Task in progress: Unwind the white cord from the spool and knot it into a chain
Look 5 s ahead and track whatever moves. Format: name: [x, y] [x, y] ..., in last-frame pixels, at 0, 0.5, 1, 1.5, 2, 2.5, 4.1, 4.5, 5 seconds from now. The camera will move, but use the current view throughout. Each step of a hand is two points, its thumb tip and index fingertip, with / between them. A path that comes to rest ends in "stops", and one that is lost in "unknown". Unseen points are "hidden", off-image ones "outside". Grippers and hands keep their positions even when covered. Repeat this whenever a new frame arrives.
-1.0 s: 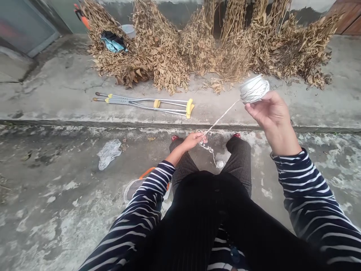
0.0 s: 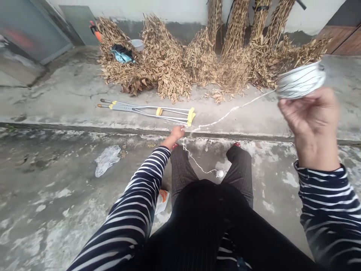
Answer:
spool of white cord: [266, 96] [237, 115] [236, 130] [242, 126] [235, 130] [226, 149] [287, 96] [238, 114] [253, 108]
loose length of white cord: [186, 133] [228, 139] [213, 153] [213, 149] [215, 151] [212, 139] [194, 133] [234, 146] [219, 147]
left hand: [188, 129]/[187, 129] [235, 123]/[233, 121] [223, 132]/[224, 134] [215, 147]/[214, 151] [218, 154]/[213, 160] [220, 124]/[218, 130] [196, 128]/[197, 124] [238, 126]/[237, 121] [228, 141]/[225, 145]

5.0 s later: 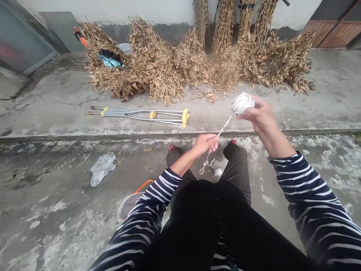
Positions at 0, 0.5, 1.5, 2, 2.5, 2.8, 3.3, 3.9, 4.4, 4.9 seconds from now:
spool of white cord: [243, 105] [228, 125] [243, 113] [265, 96] [328, 48] [237, 104] [239, 116] [217, 139] [230, 125] [218, 142]
loose length of white cord: [213, 145] [207, 148] [205, 153] [185, 118] [182, 116] [224, 141] [209, 144] [203, 146] [211, 149] [202, 148]
left hand: [222, 138]/[219, 143] [214, 138]/[210, 145] [211, 151]/[206, 156] [190, 117]/[188, 123] [177, 117]/[177, 117] [223, 122]/[222, 108] [218, 141]/[214, 146] [214, 127]/[210, 133] [214, 149]/[211, 153] [208, 137]/[206, 142]
right hand: [242, 112]/[242, 98] [230, 134]/[226, 120] [237, 119]/[246, 105] unknown

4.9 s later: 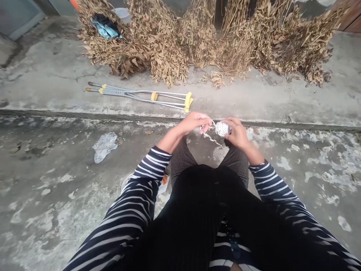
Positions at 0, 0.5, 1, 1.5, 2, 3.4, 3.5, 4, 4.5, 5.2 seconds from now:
spool of white cord: [222, 129] [218, 134] [231, 114] [258, 85] [310, 26] [225, 122] [222, 128] [226, 123] [225, 128] [225, 140]
loose length of white cord: [206, 133] [210, 144] [208, 133] [191, 121] [142, 78] [200, 129] [202, 126] [210, 143] [211, 145] [207, 142]
left hand: [214, 122]/[210, 127] [216, 127]/[215, 131] [215, 126]/[215, 128] [198, 114]/[195, 121] [141, 78]/[144, 80] [213, 108]/[211, 114] [211, 103]/[211, 108] [215, 129]/[215, 132] [215, 124]/[218, 117] [219, 123]/[219, 126]
right hand: [227, 136]/[220, 123] [222, 142]/[219, 122] [232, 124]/[234, 107] [258, 99]/[258, 74] [302, 52]/[311, 10] [229, 130]/[222, 116] [227, 134]/[219, 120] [229, 130]/[227, 113] [231, 134]/[226, 117] [232, 143]/[224, 132]

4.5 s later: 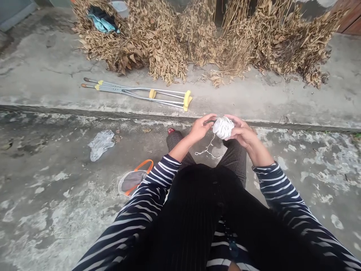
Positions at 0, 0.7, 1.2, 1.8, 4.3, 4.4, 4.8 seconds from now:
spool of white cord: [223, 127] [223, 140] [223, 147] [227, 145] [323, 98] [295, 109] [248, 119]
loose length of white cord: [210, 145] [205, 141] [206, 140] [207, 146] hidden [179, 129] [212, 150]
left hand: [214, 124]/[217, 116] [218, 122]/[218, 125] [217, 128]/[214, 129] [222, 135]/[219, 138] unknown
right hand: [229, 134]/[224, 117] [230, 143]/[222, 132] [231, 148]/[222, 138] [235, 146]/[222, 137] [329, 109]/[342, 92] [303, 117]/[305, 101] [257, 126]/[250, 113]

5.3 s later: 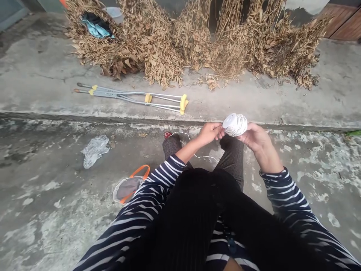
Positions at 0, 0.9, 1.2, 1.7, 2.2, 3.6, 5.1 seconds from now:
spool of white cord: [235, 125] [243, 113] [236, 117] [235, 130] [223, 143] [214, 151] [218, 115]
loose length of white cord: [199, 154] [205, 141] [202, 155] [199, 156] [191, 146] [187, 137] [191, 146]
left hand: [227, 127]/[225, 133] [212, 136]/[212, 139] [225, 126]/[226, 113] [227, 130]/[228, 126] [216, 143]/[219, 140] [211, 148]/[212, 148] [208, 129]/[207, 135]
right hand: [242, 129]/[239, 120] [243, 120]/[247, 106] [242, 124]/[238, 110] [241, 134]/[238, 126] [229, 148]/[223, 138] [222, 154]/[213, 143] [223, 123]/[218, 109]

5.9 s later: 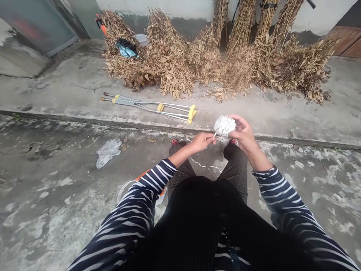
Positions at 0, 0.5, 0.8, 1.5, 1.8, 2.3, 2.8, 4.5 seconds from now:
spool of white cord: [225, 126] [234, 112] [228, 118] [226, 140] [235, 118] [225, 132] [226, 149] hidden
loose length of white cord: [199, 162] [215, 142] [209, 152] [198, 157] [206, 151] [203, 151] [204, 156] [195, 129]
left hand: [214, 139]/[215, 144] [219, 141]/[219, 146] [219, 140]/[219, 146] [220, 132]/[219, 138] [221, 137]/[219, 144] [216, 136]/[214, 143] [215, 136]/[213, 142] [194, 124]/[194, 126]
right hand: [227, 134]/[229, 118] [233, 118]/[238, 102] [229, 126]/[228, 112] [231, 146]/[225, 124] [234, 125]/[236, 109] [228, 138]/[223, 126] [232, 152]/[222, 140] unknown

